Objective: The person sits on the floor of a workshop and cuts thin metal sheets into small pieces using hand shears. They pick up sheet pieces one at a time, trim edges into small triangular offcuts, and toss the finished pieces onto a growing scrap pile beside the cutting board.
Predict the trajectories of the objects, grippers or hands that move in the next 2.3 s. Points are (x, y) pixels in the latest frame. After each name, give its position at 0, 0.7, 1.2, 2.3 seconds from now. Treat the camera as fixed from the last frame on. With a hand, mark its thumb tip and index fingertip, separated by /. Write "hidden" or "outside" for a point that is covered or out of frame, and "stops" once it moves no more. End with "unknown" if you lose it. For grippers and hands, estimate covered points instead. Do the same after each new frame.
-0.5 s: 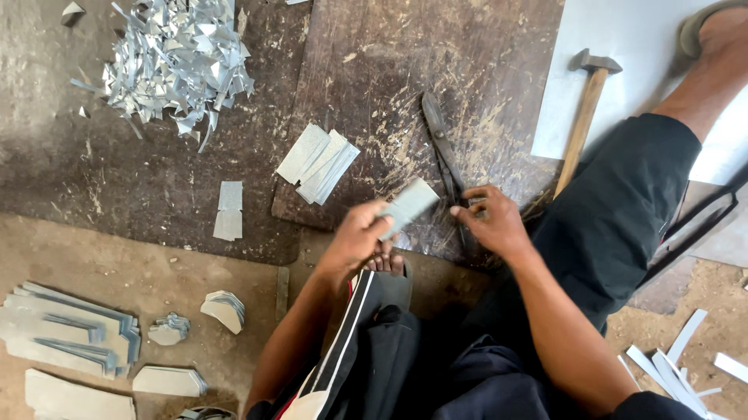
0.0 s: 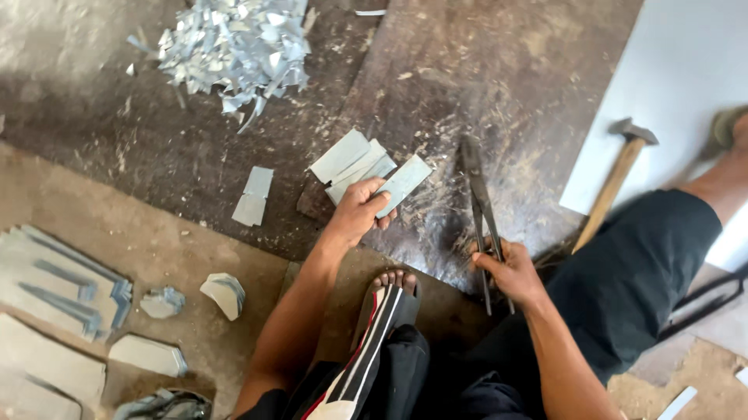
dark metal hand shears: (483, 216) (448, 193) (441, 185) (435, 193)
small rectangular metal sheet piece: (400, 186) (403, 106) (420, 121) (403, 118)
left hand: (389, 194)/(397, 196) (387, 114)/(395, 120) (406, 126)/(411, 132) (393, 128)/(399, 129)
right hand: (476, 254)/(474, 250) (458, 247)/(450, 236) (444, 233)/(440, 215) (444, 236)/(435, 218)

